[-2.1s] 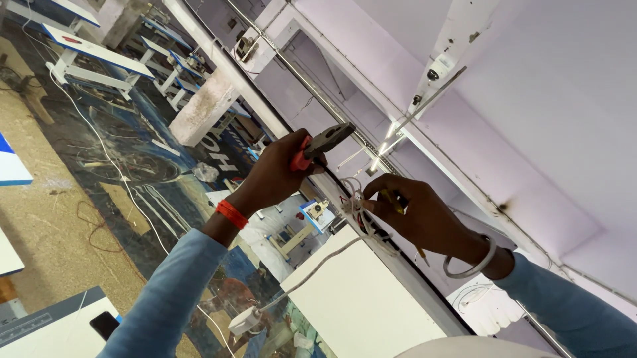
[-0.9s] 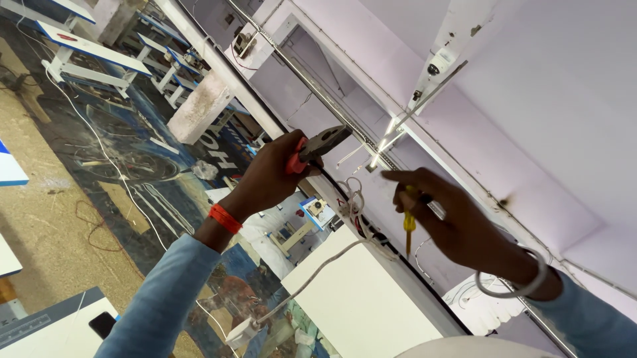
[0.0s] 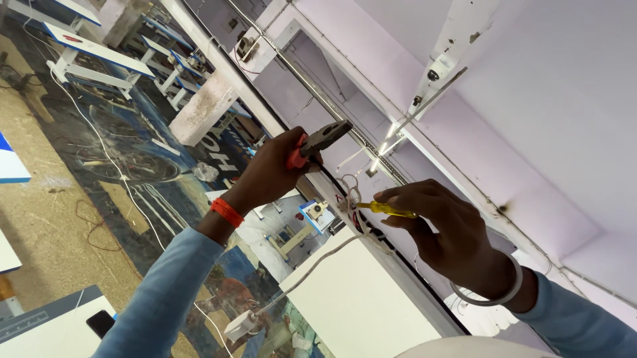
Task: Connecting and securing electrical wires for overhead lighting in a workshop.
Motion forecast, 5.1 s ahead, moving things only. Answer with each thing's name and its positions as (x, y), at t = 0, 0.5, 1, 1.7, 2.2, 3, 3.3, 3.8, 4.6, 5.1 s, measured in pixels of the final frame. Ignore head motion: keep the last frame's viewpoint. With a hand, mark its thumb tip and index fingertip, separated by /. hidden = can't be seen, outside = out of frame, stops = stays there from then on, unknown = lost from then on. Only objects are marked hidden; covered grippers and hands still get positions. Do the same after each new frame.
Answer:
yellow tester screwdriver: (383, 208) (364, 221) (354, 205) (362, 198) (361, 186) (360, 171) (358, 168) (370, 171) (382, 171) (382, 171)
right hand: (388, 216)/(391, 201) (370, 227)/(349, 210) (360, 213)/(342, 186) (365, 203)/(363, 189) (361, 216)/(335, 202) (339, 181)/(346, 167) (343, 178)/(346, 171) (345, 180)/(347, 177) (351, 183)/(356, 177) (352, 183)/(357, 176)

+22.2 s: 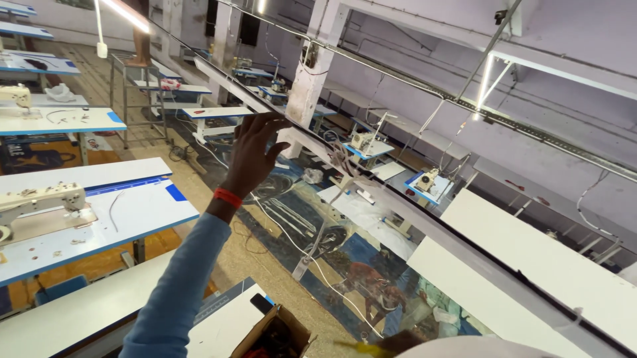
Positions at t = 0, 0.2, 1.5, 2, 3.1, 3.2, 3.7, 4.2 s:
yellow tester screwdriver: hidden (373, 294) (297, 169) hidden hidden hidden hidden hidden

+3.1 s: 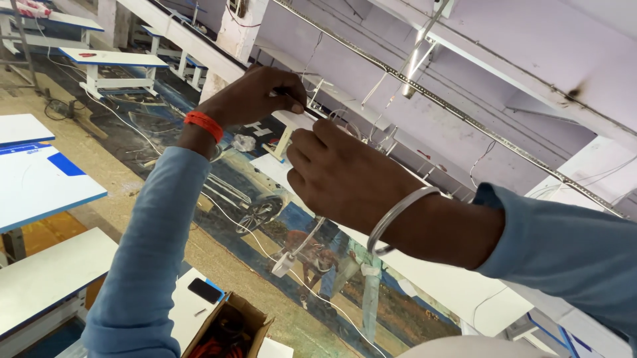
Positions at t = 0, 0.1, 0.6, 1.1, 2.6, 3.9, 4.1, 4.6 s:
right hand: (336, 175)/(342, 168) (331, 176)/(339, 171) (324, 158)/(322, 145) (331, 167)/(334, 160) (386, 150)/(380, 134) (373, 161)/(357, 142) (368, 166)/(356, 149) (367, 150)/(366, 141)

